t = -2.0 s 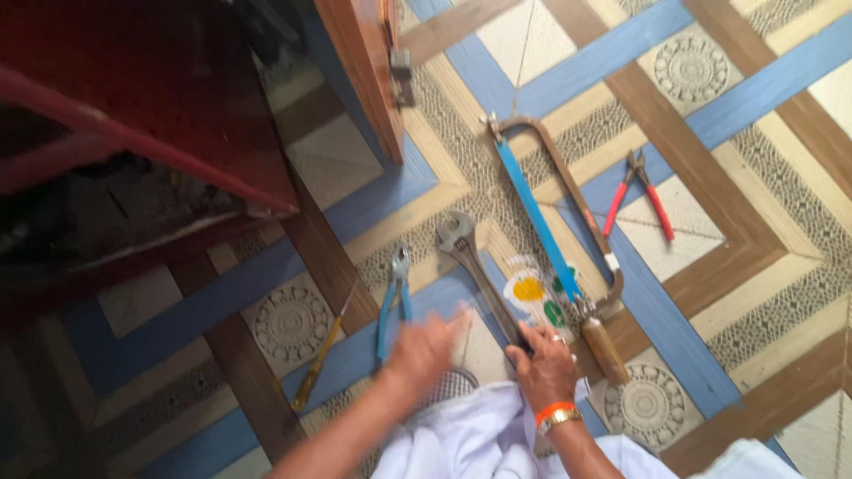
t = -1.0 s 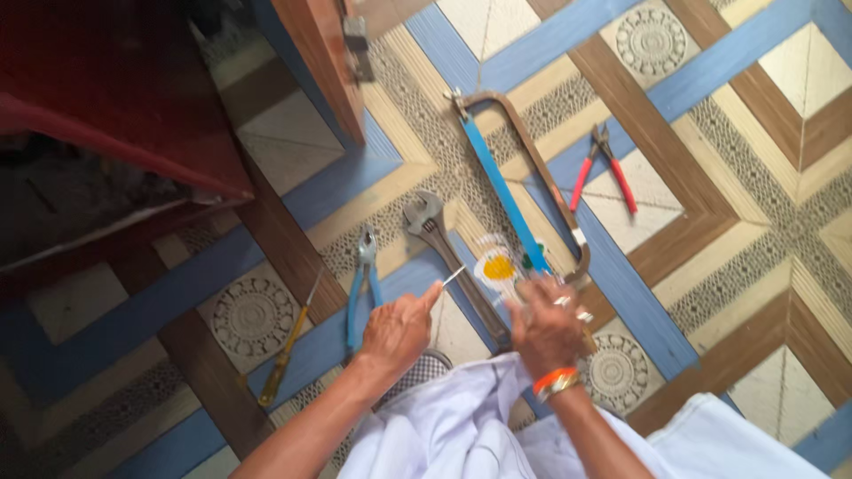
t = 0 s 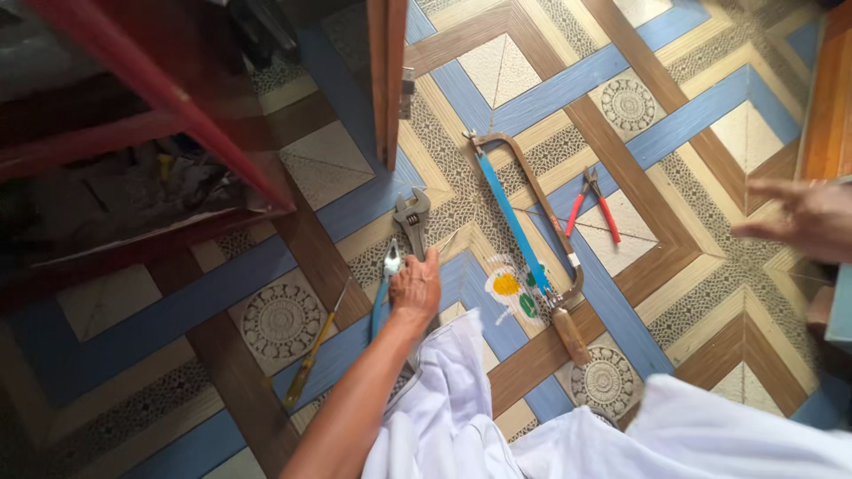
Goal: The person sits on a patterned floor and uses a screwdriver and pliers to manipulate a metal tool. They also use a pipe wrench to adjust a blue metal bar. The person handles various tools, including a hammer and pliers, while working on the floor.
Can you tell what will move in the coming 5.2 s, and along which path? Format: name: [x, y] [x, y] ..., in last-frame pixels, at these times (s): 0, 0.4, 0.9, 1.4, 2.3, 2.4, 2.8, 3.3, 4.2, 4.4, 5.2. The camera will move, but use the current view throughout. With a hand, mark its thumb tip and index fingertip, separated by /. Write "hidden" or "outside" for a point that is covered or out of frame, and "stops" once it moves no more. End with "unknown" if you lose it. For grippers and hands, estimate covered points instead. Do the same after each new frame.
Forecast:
hacksaw with blue blade: [527, 237] [534, 222] [521, 242] [490, 275] [505, 257] [505, 257] [487, 286] [475, 275] [330, 372] [313, 373] [297, 391]
adjustable wrench: [417, 259] [397, 256] [396, 294] [396, 294] [396, 294] [396, 294] [396, 294] [396, 294] [298, 341] [292, 344] [293, 354]
blue-handled pliers: [386, 282] [364, 280] [365, 320] [365, 320] [365, 320] [365, 320] [365, 320] [365, 320] [288, 371] [282, 374] [291, 383]
red-handled cutting pliers: [592, 204] [592, 204] [580, 201] [564, 261] [577, 246] [577, 246] [541, 248] [527, 248] [331, 301] [312, 299] [337, 290]
yellow-handled screwdriver: [317, 345] [317, 345] [317, 345] [317, 345] [317, 345] [317, 345] [327, 341] [292, 351] [276, 409] [260, 416] [259, 418]
thin metal file: [443, 271] [421, 263] [272, 433] [8, 417] [424, 372] [398, 358] hidden hidden [276, 413] [253, 417] [238, 428]
left hand: [426, 267]/[427, 258] [401, 278]/[409, 266] [293, 456]/[277, 439] [101, 475]/[97, 469] [421, 422]/[417, 413] [409, 398]/[404, 391] [329, 370]/[320, 360] [304, 386]/[288, 383] [298, 417]/[286, 419] [277, 423]/[263, 428] [274, 433]/[264, 439]
right hand: [729, 240]/[745, 194] [564, 278]/[577, 244] [553, 244]/[557, 238] [561, 318]/[557, 307] [533, 350]/[538, 322] [531, 352]/[538, 322] [526, 302]/[539, 269] [520, 289]/[513, 264] [371, 334]/[338, 329] [353, 331]/[320, 328] [346, 325]/[345, 287]

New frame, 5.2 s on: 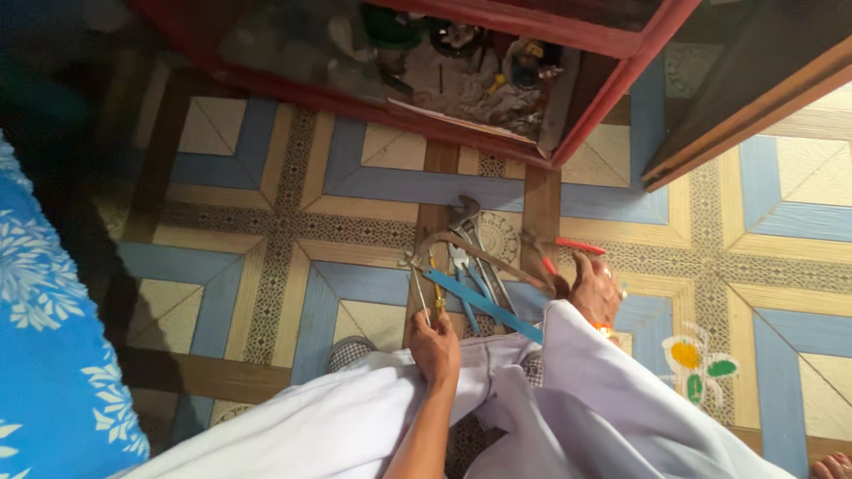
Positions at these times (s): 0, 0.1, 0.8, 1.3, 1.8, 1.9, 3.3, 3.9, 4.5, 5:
hacksaw with blue blade: [493, 301] [494, 306] [513, 319] [554, 316] [654, 391] [680, 383] [710, 366] [703, 346] stops
red-handled cutting pliers: [552, 254] [566, 269] stops
yellow-handled screwdriver: [439, 299] [438, 299] [465, 308] stops
thin metal file: [421, 295] [423, 302] [488, 291] [523, 259] [542, 299] [546, 303] hidden [655, 362] [658, 361] [666, 362]
left hand: [443, 317]/[429, 317] [443, 317]/[428, 313] [504, 316]/[501, 301] [521, 297]/[515, 283] [535, 332]/[531, 318] [539, 332]/[534, 320] [628, 369]/[642, 341] [618, 383]/[652, 363] [629, 360]/[651, 346] [652, 362]/[642, 344]
right hand: [556, 283]/[575, 255] [562, 309]/[585, 286] [585, 366]/[601, 360] [638, 371]/[651, 381] outside [695, 468]/outside [690, 432]/[743, 413] [672, 409]/[731, 392] [667, 397]/[738, 382] [668, 392]/[736, 378]

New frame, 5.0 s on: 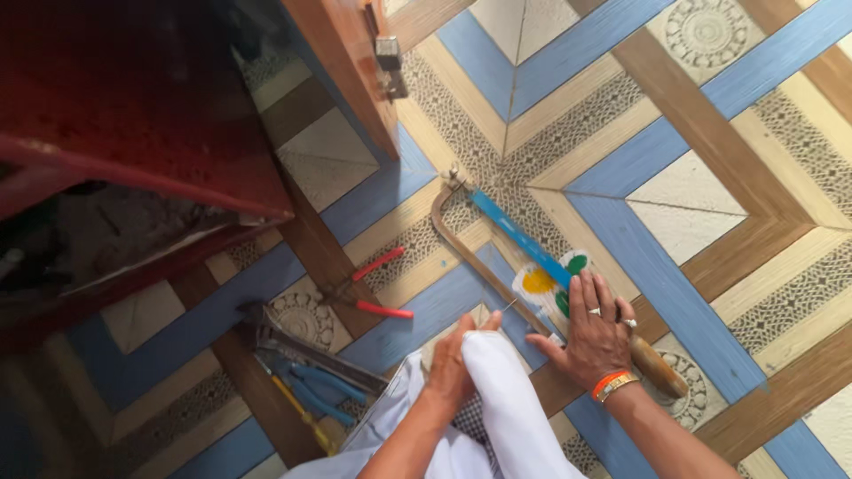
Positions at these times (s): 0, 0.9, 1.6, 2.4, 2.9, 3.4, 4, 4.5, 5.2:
red-handled cutting pliers: [366, 286] [366, 286] [366, 286] [333, 308] [337, 313] [337, 302] [323, 330] [162, 203] hidden
thin metal file: [506, 307] [497, 310] [446, 273] [327, 311] [349, 328] [434, 298] [423, 299] [417, 294] [399, 290]
left hand: [492, 320]/[476, 306] [490, 344]/[499, 312] [444, 314]/[444, 283] [347, 325]/[326, 324] [386, 333]/[383, 317] [357, 288]/[296, 293] [304, 310]/[300, 307] [126, 184]/[136, 190] [343, 375]/[282, 377]
right hand: [527, 333]/[578, 271] [528, 341]/[579, 282] [528, 343]/[577, 284] [524, 337]/[570, 277] [465, 347]/[471, 306] [445, 329]/[462, 329] [439, 327]/[464, 328] [429, 324]/[458, 327] [420, 326]/[430, 313]

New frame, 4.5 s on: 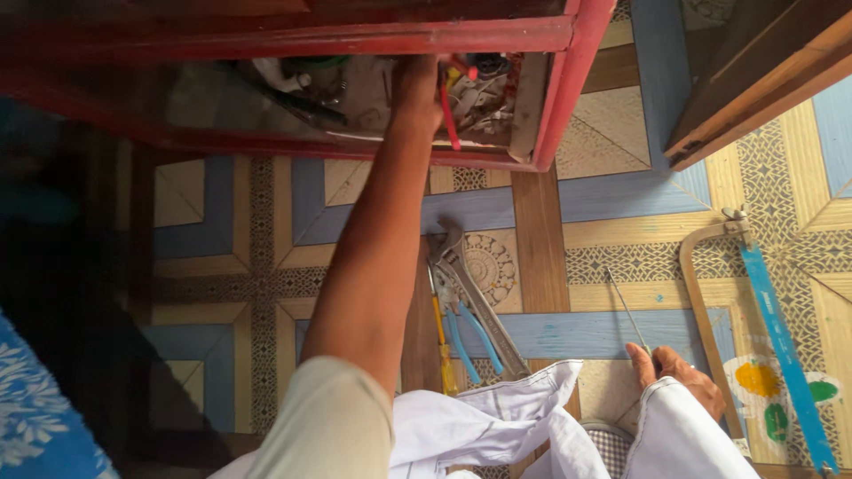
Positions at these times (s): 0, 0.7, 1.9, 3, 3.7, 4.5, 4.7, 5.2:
hacksaw with blue blade: [775, 353] [775, 353] [790, 366] [795, 378] [775, 362] [765, 360] [745, 362] [758, 360]
thin metal file: [628, 313] [619, 300] [732, 362] [737, 342] [739, 343] [775, 351] [770, 352] [749, 320]
left hand: [448, 64]/[449, 73] [542, 347]/[486, 312] [679, 390]/[715, 368] [685, 375]/[720, 363] [696, 366]/[722, 342] [722, 377]/[763, 352] [720, 376]/[760, 351] [720, 354]/[726, 342]
right hand: [632, 349]/[653, 370] [626, 346]/[635, 340] outside [780, 455]/[804, 458] outside outside outside outside

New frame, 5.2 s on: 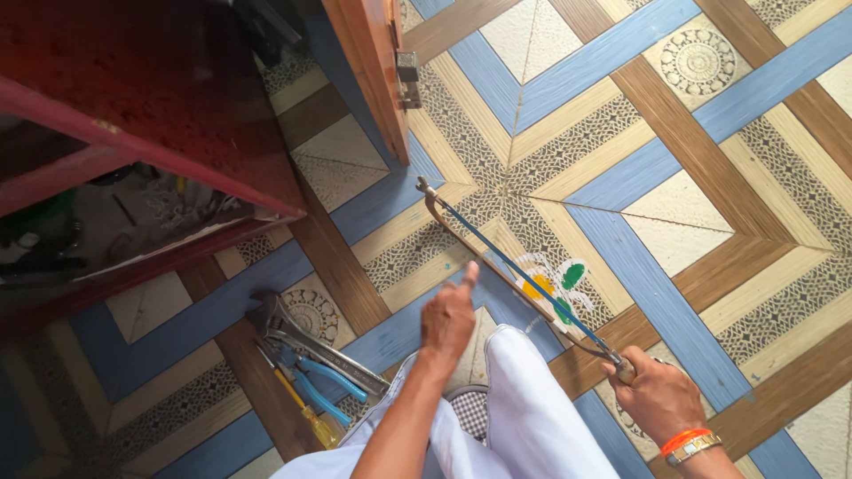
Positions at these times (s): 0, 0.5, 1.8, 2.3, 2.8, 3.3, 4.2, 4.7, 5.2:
hacksaw with blue blade: [522, 277] [525, 279] [536, 292] [524, 268] [517, 262] [531, 273] [537, 279] [455, 289] [441, 272]
thin metal file: [478, 258] [475, 261] [492, 276] [471, 259] [450, 242] [476, 257] [472, 292] [462, 311] [450, 294]
left hand: [472, 294]/[476, 281] [474, 300]/[478, 299] [456, 269]/[459, 264] [480, 300]/[480, 305] [447, 277]/[453, 265] [461, 285]/[472, 263] [466, 322]/[469, 299] [455, 348]/[456, 317] [442, 326]/[445, 301]
right hand: [605, 367]/[629, 374] [606, 364]/[627, 370] [617, 371]/[635, 374] [611, 364]/[633, 367] [611, 361]/[633, 365] [614, 358]/[632, 368] [618, 353]/[637, 355] [560, 330]/[580, 338] [555, 320]/[560, 314]

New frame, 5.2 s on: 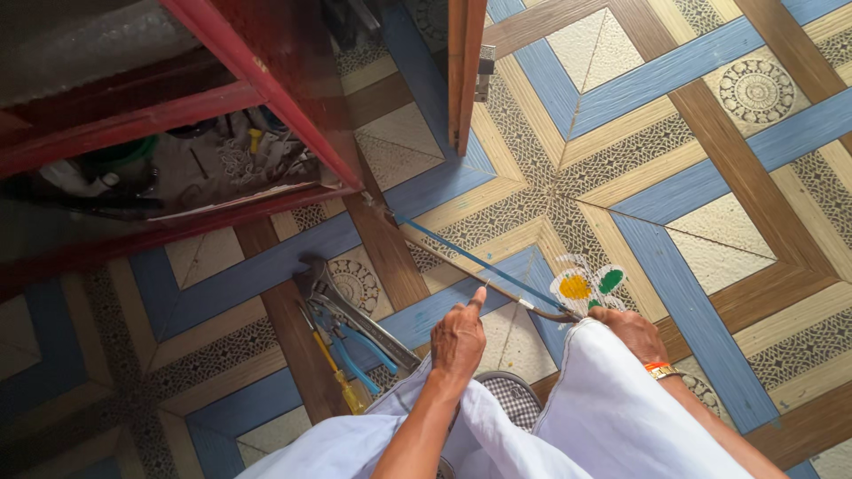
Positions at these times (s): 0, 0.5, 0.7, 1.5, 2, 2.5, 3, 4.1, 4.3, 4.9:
hacksaw with blue blade: [477, 266] [481, 271] [487, 269] [535, 316] [471, 460] [419, 360] [344, 466] [191, 125] hidden hidden
thin metal file: [485, 286] [478, 283] [503, 298] [432, 325] outside outside outside [281, 328] [294, 341] [291, 336]
left hand: [473, 316]/[479, 292] [467, 316]/[473, 288] [489, 321]/[500, 299] [400, 368]/[417, 334] outside outside outside [280, 357]/[286, 361] [289, 357]/[295, 356] [297, 357]/[303, 346]
right hand: [584, 326]/[588, 322] [586, 333]/[593, 329] [585, 340]/[594, 333] [780, 402]/[804, 340] outside [602, 374]/[596, 318] outside/[571, 472] [217, 182]/[238, 175] [197, 152]/[197, 137] [188, 156]/[191, 139]

